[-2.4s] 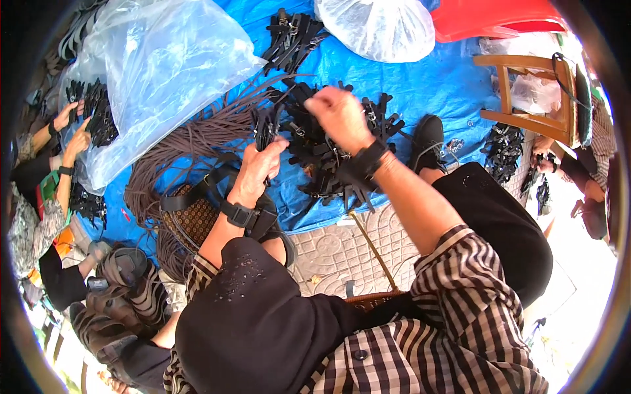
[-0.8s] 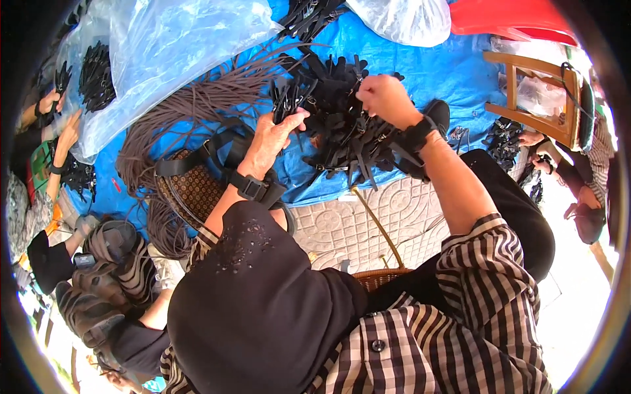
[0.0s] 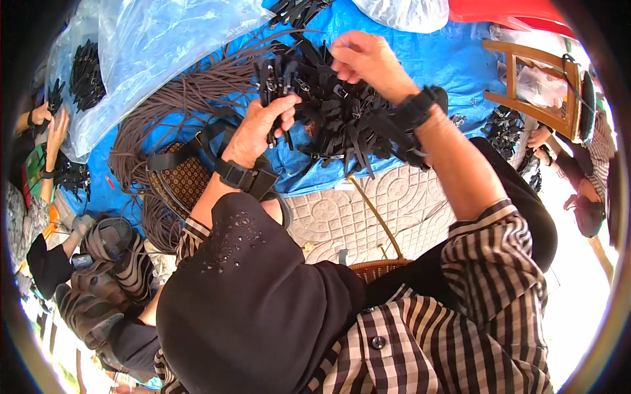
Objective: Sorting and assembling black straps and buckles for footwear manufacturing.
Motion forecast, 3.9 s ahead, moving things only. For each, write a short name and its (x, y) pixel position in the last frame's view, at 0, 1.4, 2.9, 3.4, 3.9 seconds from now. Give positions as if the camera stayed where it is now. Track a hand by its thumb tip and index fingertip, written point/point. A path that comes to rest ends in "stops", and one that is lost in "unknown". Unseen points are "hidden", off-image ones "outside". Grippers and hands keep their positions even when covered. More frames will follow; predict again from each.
bundle of black buckle straps: (276, 84) (263, 90) (282, 94) (237, 99) (233, 106)
left hand: (293, 97)/(299, 102) (285, 106)/(285, 105) (297, 106)/(302, 104) (258, 109)/(261, 107) (254, 112)/(257, 110)
right hand: (334, 58)/(333, 62) (355, 160)/(365, 158) (306, 133)/(304, 132) (311, 128)/(309, 124) (321, 125)/(320, 123)

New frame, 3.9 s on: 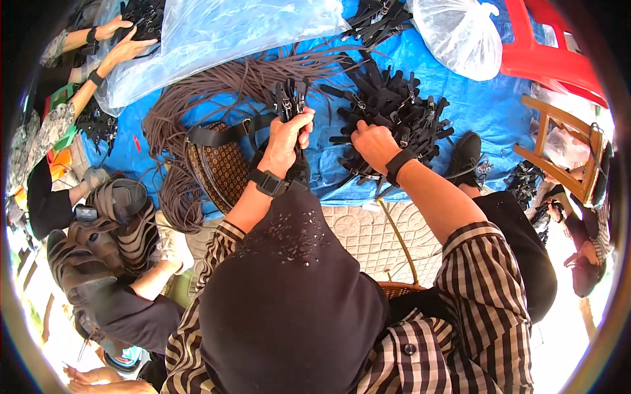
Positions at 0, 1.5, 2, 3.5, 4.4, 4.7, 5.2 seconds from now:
bundle of black buckle straps: (290, 102) (301, 100) (297, 93) (323, 88) (314, 89) (311, 83) (321, 92)
black strap with buckle: hidden hidden (456, 118) (337, 94) hidden hidden hidden
left hand: (309, 114)/(312, 113) (320, 116)/(320, 119) (316, 111)/(315, 113) (340, 110)/(345, 111) (331, 112)/(327, 111) (329, 108)/(325, 107) (336, 113)/(337, 115)
right hand: (365, 143)/(364, 141) (317, 129)/(314, 136) (443, 121)/(438, 124) (336, 128)/(347, 99) (445, 135)/(443, 135) (420, 175)/(422, 179) (408, 187)/(415, 188)

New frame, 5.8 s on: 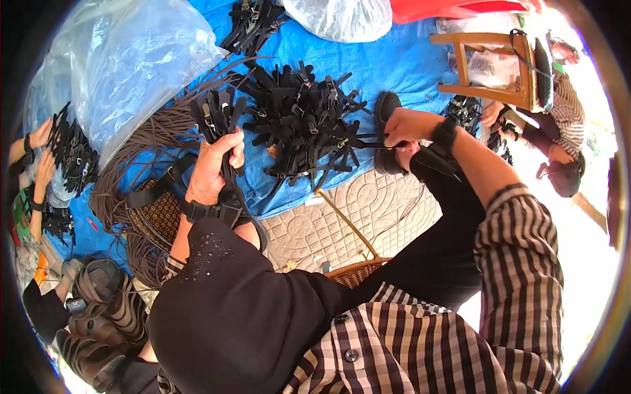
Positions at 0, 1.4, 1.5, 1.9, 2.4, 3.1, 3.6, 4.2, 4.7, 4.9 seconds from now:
black strap with buckle: hidden hidden hidden (350, 148) (357, 138) (248, 125) hidden hidden hidden hidden
right hand: (389, 146)/(398, 148) (291, 160)/(292, 166) (339, 134)/(335, 140) (347, 158)/(355, 151) (362, 150)/(365, 151) (253, 144)/(253, 133) (293, 113)/(291, 113) (363, 109)/(367, 108) (344, 123)/(349, 120) (334, 123)/(341, 123)

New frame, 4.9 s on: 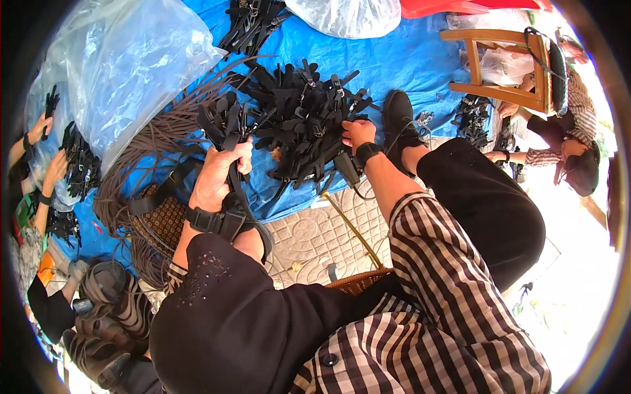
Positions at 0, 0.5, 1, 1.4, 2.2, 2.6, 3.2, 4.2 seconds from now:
bundle of black buckle straps: (224, 125) (229, 106) (208, 120) (227, 114) (233, 129) (213, 134) (221, 125) (209, 135)
black strap with buckle: hidden (281, 94) (225, 131) hidden hidden hidden hidden hidden
left hand: (248, 144)/(249, 140) (256, 127)/(256, 120) (240, 135)/(241, 128) (251, 131)/(252, 129) (255, 144)/(256, 143) (236, 146)/(238, 142) (235, 146)/(237, 146) (228, 149)/(232, 147)
right hand: (342, 122)/(350, 122) (291, 115)/(296, 107) (251, 145)/(246, 141) (331, 124)/(329, 126) (338, 172)/(333, 168) (295, 167)/(294, 170) (312, 165)/(312, 171) (327, 168)/(328, 160)

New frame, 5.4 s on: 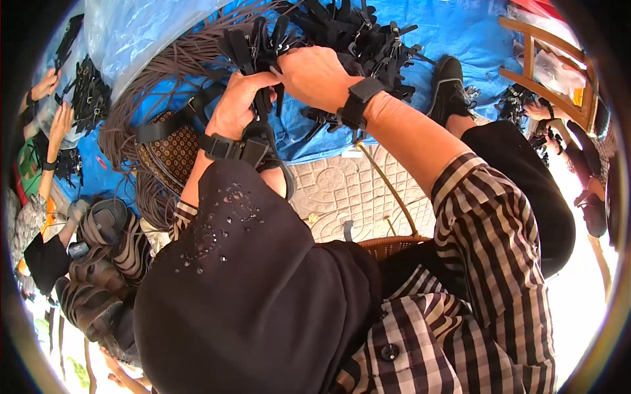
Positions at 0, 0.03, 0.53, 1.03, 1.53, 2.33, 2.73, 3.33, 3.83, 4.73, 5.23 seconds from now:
bundle of black buckle straps: (252, 53) (254, 51) (252, 54) (252, 52) (256, 60) (246, 62) (229, 12) outside (466, 20) (457, 23) (453, 23)
black strap with buckle: hidden hidden (357, 126) (367, 131) (292, 79) hidden hidden hidden hidden hidden hidden
left hand: (277, 71)/(282, 72) (278, 70)/(282, 70) (276, 74)/(273, 82) (278, 75)/(280, 73) (286, 80)/(290, 77) (274, 89)/(275, 87) (250, 41)/(248, 52) outside (435, 10)/(439, 5) (427, 26)/(432, 7) unknown
right hand: (278, 74)/(289, 71) (280, 75)/(291, 71) (365, 123)/(375, 120) (369, 120)/(373, 122) (296, 83)/(295, 84) (304, 116)/(304, 116) (318, 102)/(319, 103) (470, 40)/(466, 39) (484, 75)/(477, 73) (472, 64)/(465, 63) (509, 63)/(504, 58)

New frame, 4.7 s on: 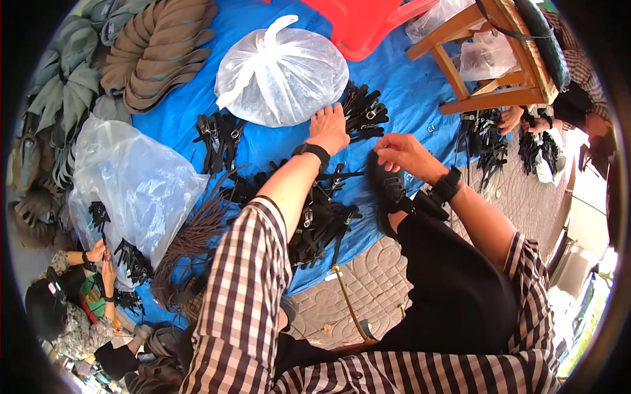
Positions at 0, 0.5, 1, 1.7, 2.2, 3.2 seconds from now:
bundle of black buckle straps: (361, 111) (350, 121) stops
brown patterned waist bag: (207, 302) (207, 302) (207, 302) (219, 299) (224, 299) (210, 286)
left hand: (342, 133)/(337, 109) (143, 215)/(140, 185) (225, 314)/(217, 310) (241, 305)/(230, 300) (259, 320)/(246, 315) (246, 315)/(242, 306)
right hand: (384, 153)/(381, 154) (420, 116)/(416, 113) (242, 239)/(238, 225) (224, 270)/(223, 266) (207, 270)/(201, 269) (242, 315)/(238, 314)

